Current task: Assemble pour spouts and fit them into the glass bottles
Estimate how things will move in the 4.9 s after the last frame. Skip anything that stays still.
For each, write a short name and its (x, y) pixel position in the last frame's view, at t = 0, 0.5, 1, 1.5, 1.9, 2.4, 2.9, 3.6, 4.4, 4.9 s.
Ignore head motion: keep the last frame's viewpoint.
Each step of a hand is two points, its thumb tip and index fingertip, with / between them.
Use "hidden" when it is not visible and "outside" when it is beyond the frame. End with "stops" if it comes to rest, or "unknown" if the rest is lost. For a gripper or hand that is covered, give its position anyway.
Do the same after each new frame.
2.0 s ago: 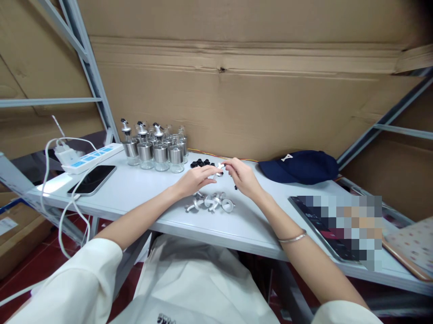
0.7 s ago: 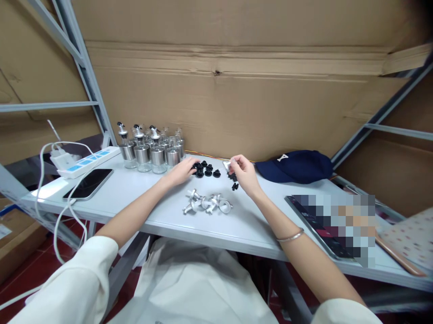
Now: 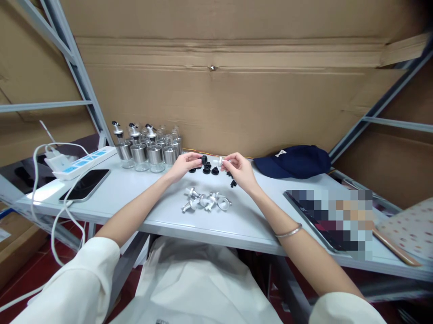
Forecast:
silver pour spout: (221, 161) (215, 165) (215, 167) (214, 170) (214, 168) (214, 171) (213, 177) (211, 167) stops
black spout stopper: (204, 159) (209, 164) (210, 167) (210, 170) (211, 168) (214, 166) (213, 172) stops
left hand: (203, 162)/(202, 158) (208, 167)/(206, 162) (208, 169)/(205, 166) (211, 172)/(205, 168) (213, 168)/(205, 166) (213, 171)/(212, 164) (215, 179)/(210, 169) (211, 178)/(205, 167) (213, 179)/(214, 167) (213, 179)/(216, 166)
right hand: (222, 160)/(225, 162) (217, 166)/(219, 166) (216, 168)/(218, 169) (215, 170)/(218, 172) (215, 166)/(213, 166) (214, 169)/(214, 167) (213, 177)/(213, 171) (213, 178)/(209, 171) (212, 176)/(218, 171) (212, 175)/(215, 170)

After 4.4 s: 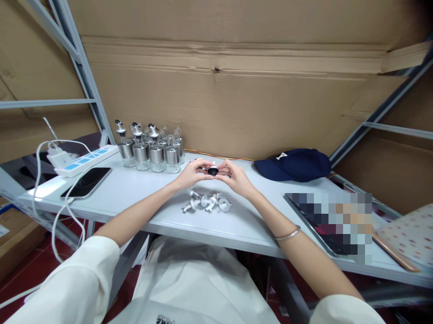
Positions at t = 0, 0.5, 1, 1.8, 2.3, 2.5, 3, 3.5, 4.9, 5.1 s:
thin black spout lever: hidden hidden hidden (241, 180) (222, 161) (218, 164) stops
left hand: (214, 179)/(215, 168) (214, 179)/(217, 166) (210, 177)/(214, 168) (212, 179)/(212, 160) (214, 183)/(213, 154) (214, 185)/(215, 155) stops
right hand: (214, 177)/(219, 172) (213, 176)/(217, 171) (240, 173)/(235, 175) (247, 180)/(245, 181) (226, 165)/(227, 166) (224, 169)/(225, 169) (223, 170)/(223, 170) (223, 170)/(222, 169) (221, 171)/(222, 170) (217, 173)/(217, 162)

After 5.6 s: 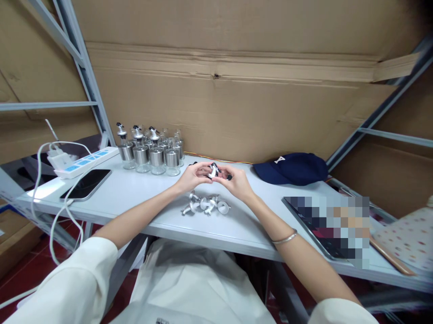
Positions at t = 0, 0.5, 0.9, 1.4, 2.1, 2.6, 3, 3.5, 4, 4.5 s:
silver pour spout: (214, 172) (213, 172) (212, 171) (211, 168) (220, 157) (237, 150) (228, 148) (212, 141) (207, 146) (206, 149)
black spout stopper: (212, 177) (212, 177) (212, 176) (210, 174) (219, 163) (234, 158) (226, 155) (209, 149) (205, 153) (205, 157)
thin black spout lever: (216, 167) (216, 168) (216, 168) (213, 164) (222, 152) (239, 144) (230, 143) (215, 135) (210, 139) (208, 143)
glass bottle with steel sleeve: (172, 159) (172, 159) (172, 159) (172, 159) (174, 161) (184, 168) (202, 175) stops
left hand: (212, 184)/(214, 164) (213, 183)/(212, 167) (214, 181)/(209, 165) (212, 178)/(209, 162) (179, 149)/(172, 133) (188, 151)/(187, 146) (205, 159)/(206, 154) (206, 163)/(203, 145) (207, 164)/(204, 145) (209, 167)/(203, 153)
right hand: (212, 179)/(214, 169) (212, 178)/(214, 171) (213, 176)/(215, 170) (211, 180)/(212, 164) (220, 169)/(216, 160) (234, 161)/(233, 152) (227, 160)/(225, 150) (210, 152)/(210, 147) (206, 158)/(205, 152) (204, 161)/(205, 156)

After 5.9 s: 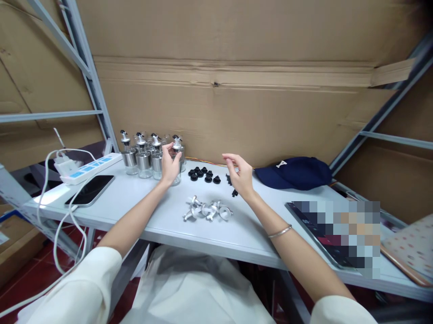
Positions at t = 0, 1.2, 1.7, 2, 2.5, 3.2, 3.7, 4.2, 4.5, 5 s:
pile of silver pour spouts: (208, 211) (207, 208) (205, 202) stops
left hand: (180, 152)/(173, 144) (198, 215)/(220, 191) (201, 212)/(219, 196) (201, 207)/(212, 200) (212, 183)/(211, 175) (210, 177)/(208, 174) (209, 179)/(210, 172) (209, 176)/(207, 174) (206, 172)/(204, 171) (207, 174)/(204, 172)
right hand: (229, 160)/(222, 158) (229, 217)/(211, 200) (219, 208)/(212, 200) (217, 206)/(212, 199) (216, 180)/(214, 177) (218, 174)/(218, 169) (215, 177)/(214, 175) (224, 175)/(221, 181) (245, 187)/(242, 188) (246, 191)/(245, 192)

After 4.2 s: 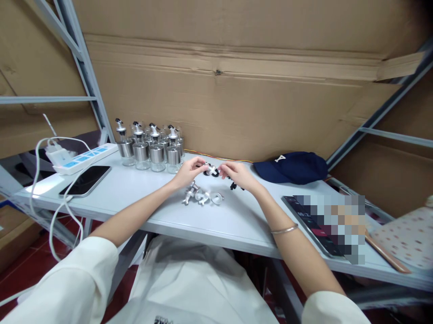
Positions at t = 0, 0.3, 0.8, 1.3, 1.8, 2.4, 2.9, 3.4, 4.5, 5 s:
small black spout cap: hidden hidden (242, 184) (234, 170) (216, 166) (213, 169) (214, 170) stops
left hand: (208, 168)/(206, 166) (205, 164)/(203, 163) (206, 166)/(203, 165) (210, 169)/(204, 168) (212, 173)/(209, 171) (212, 173)/(210, 171) (214, 175)/(211, 174) stops
right hand: (223, 168)/(220, 174) (243, 180)/(239, 181) (244, 184)/(242, 185) (235, 171)/(235, 172) (219, 167)/(214, 167) (213, 174)/(209, 169) (213, 170)/(216, 171) (214, 171)/(214, 172) stops

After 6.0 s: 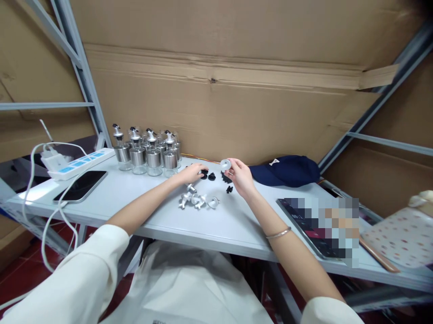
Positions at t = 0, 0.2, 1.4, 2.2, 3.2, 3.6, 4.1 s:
silver pour spout: (225, 165) (221, 162) (212, 169) (211, 173) (210, 176) stops
right hand: (228, 158)/(229, 162) (226, 159)/(230, 165) (213, 171)/(215, 170) (210, 176)/(218, 176) (210, 172)/(207, 172) (209, 174)/(207, 172) (209, 176)/(206, 173)

